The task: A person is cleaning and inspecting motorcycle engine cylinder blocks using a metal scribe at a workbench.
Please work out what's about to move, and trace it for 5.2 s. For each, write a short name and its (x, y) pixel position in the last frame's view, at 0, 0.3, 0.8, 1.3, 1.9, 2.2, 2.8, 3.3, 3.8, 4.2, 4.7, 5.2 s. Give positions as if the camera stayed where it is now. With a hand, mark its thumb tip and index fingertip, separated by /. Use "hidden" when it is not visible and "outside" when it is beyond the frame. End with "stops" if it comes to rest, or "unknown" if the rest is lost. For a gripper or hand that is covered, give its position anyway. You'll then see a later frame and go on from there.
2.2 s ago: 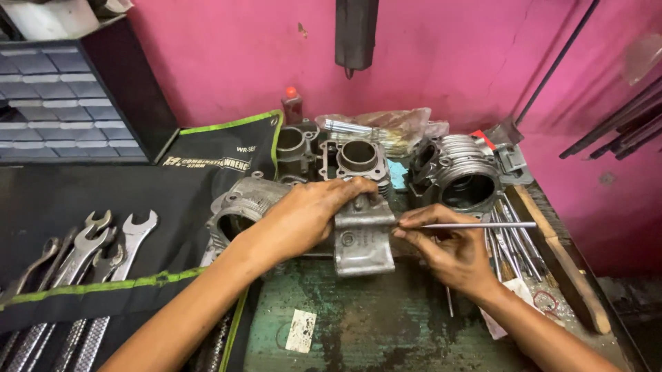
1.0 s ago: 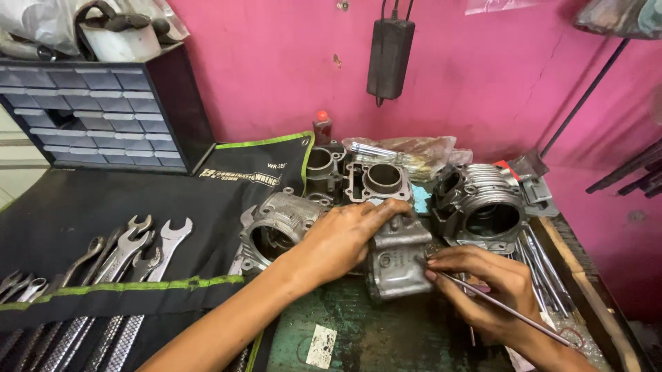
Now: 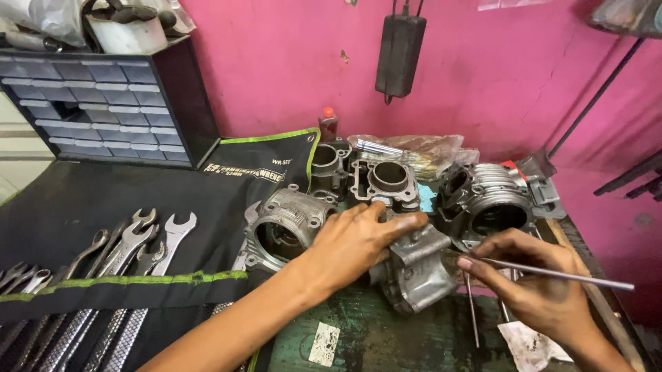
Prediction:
grey aluminium cylinder block: (412, 263) (412, 265) (409, 266) (401, 254) (395, 249) (400, 238) (404, 259) (403, 265) (403, 274) (402, 257) (404, 261) (404, 262)
thin metal scribe: (540, 271) (527, 261) (503, 246) (500, 263) (480, 305) (486, 294) (503, 262) (492, 256) (483, 254) (509, 259) (483, 290) (483, 287)
left hand: (378, 239)/(424, 219) (387, 242)/(424, 218) (392, 251)/(422, 195) (390, 238)/(393, 191) (392, 227)/(388, 197) (399, 310)/(410, 191) (400, 273)/(400, 213) (400, 321)/(427, 223) (389, 319)/(420, 243) (409, 279)/(387, 202) (415, 240)/(371, 212) (377, 304)/(397, 224)
right hand: (462, 263)/(477, 261) (471, 267)/(460, 253) (458, 268)/(452, 256) (449, 262)/(435, 251) (441, 284)/(427, 254) (444, 263)/(432, 243) (451, 251)/(439, 237) (447, 249)/(436, 239) (443, 246)/(428, 236) (464, 236)/(444, 223) (443, 275)/(437, 238) (445, 269)/(437, 235)

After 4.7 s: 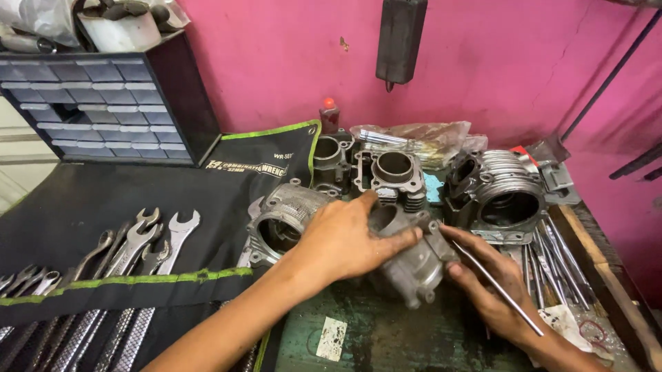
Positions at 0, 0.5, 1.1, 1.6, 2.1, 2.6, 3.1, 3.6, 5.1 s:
grey aluminium cylinder block: (410, 254) (410, 255) (412, 254) (411, 243) (410, 241) (418, 242) stops
thin metal scribe: (492, 282) (492, 280) (568, 264) (513, 261) (513, 269) (528, 275) (533, 272) (532, 261) (533, 275)
left hand: (420, 233)/(375, 205) (382, 298)/(402, 217) (391, 295)/(409, 197) (403, 287)/(414, 214) (409, 294)/(421, 203) (422, 284)/(411, 214) (431, 285)/(421, 200) stops
right hand: (451, 267)/(444, 229) (452, 261)/(444, 226) (501, 240)/(480, 212) (452, 264)/(460, 262) (455, 260)/(466, 260) (456, 269)/(465, 265) (459, 264)/(465, 258) (463, 249)/(470, 245) (457, 263)/(463, 261)

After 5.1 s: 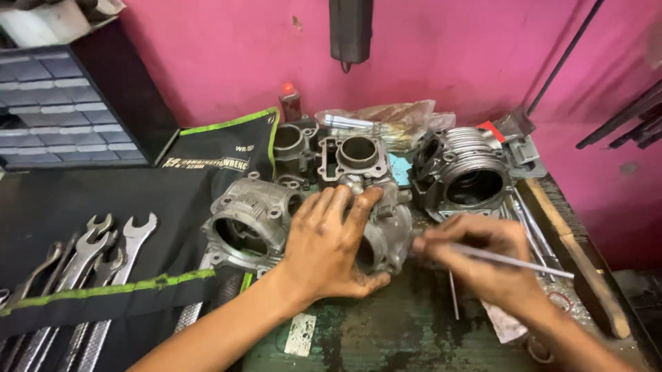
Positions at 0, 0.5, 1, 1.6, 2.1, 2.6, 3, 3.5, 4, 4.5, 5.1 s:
thin metal scribe: (492, 256) (494, 256) (491, 254) (492, 253) (488, 260) (483, 250) (489, 245) (507, 226) (492, 223) (490, 221) (491, 216)
right hand: (418, 249)/(424, 247) (416, 253)/(419, 243) (417, 247)/(423, 246) (418, 251)/(426, 253) (411, 258)/(419, 253) (410, 256)/(419, 250) (426, 238)/(432, 235) (456, 227)/(446, 208) (450, 232)/(440, 212) (436, 242)/(443, 236) (456, 218)/(453, 214)

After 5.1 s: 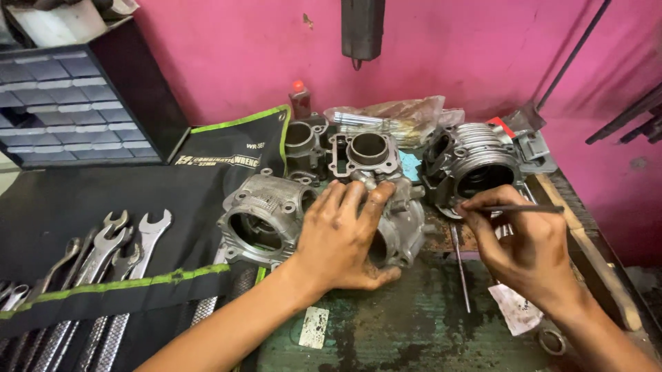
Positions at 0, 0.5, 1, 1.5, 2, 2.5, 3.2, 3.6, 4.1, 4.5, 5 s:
thin metal scribe: (504, 209) (503, 211) (505, 223) (506, 230) (501, 227) (504, 228) (508, 232) (503, 235) (499, 237) (499, 238) (506, 223)
right hand: (468, 211)/(465, 207) (464, 212)/(464, 209) (449, 235)/(464, 229) (444, 240)/(459, 234) (444, 243)/(456, 234) (443, 246)/(458, 240) (448, 242)/(473, 242) (445, 238)/(467, 241) (442, 242)/(464, 241) (442, 242)/(464, 241) (447, 225)/(470, 225)

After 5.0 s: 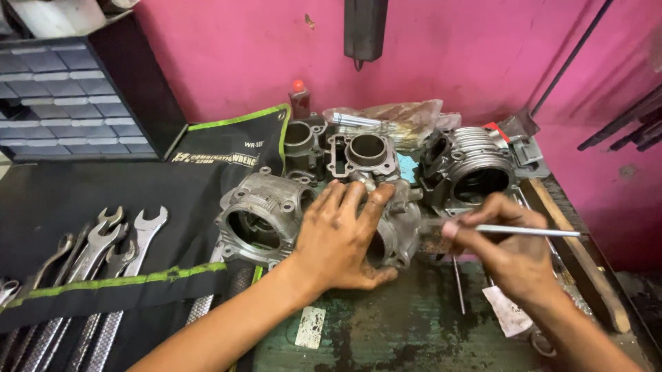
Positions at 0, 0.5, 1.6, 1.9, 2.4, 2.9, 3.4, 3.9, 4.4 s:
thin metal scribe: (504, 229) (491, 234) (494, 210) (495, 211) (491, 210) (496, 224) (493, 211) (500, 229) (499, 236)
right hand: (447, 230)/(468, 230) (437, 232)/(456, 233) (437, 201)/(455, 210) (437, 205)/(460, 213) (439, 203)/(459, 210) (434, 219)/(443, 216) (441, 204)/(453, 204) (436, 220)/(451, 220) (439, 221)/(449, 220)

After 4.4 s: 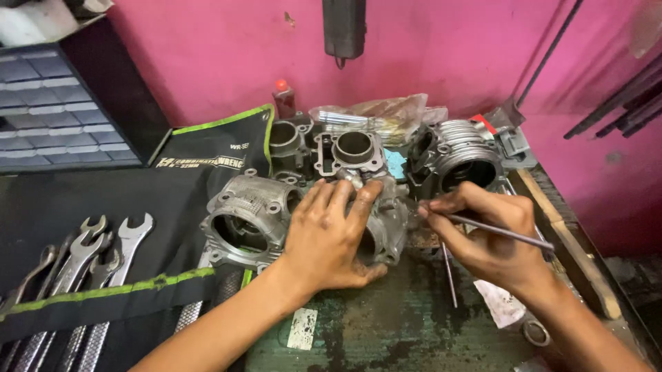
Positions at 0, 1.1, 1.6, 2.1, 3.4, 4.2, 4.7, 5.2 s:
thin metal scribe: (483, 226) (485, 225) (486, 205) (489, 195) (454, 252) (460, 233) (458, 237) (462, 240)
left hand: (390, 267)/(375, 183) (391, 269)/(380, 186) (382, 285)/(401, 196) (382, 279)/(399, 197) (388, 270)/(382, 179) (385, 270)/(382, 182) stops
right hand: (423, 214)/(433, 213) (423, 226)/(428, 218) (431, 223)/(431, 211) (428, 209)/(447, 206) (425, 259)/(412, 238) (423, 247)/(412, 231) (424, 248)/(408, 236) (427, 251)/(411, 241)

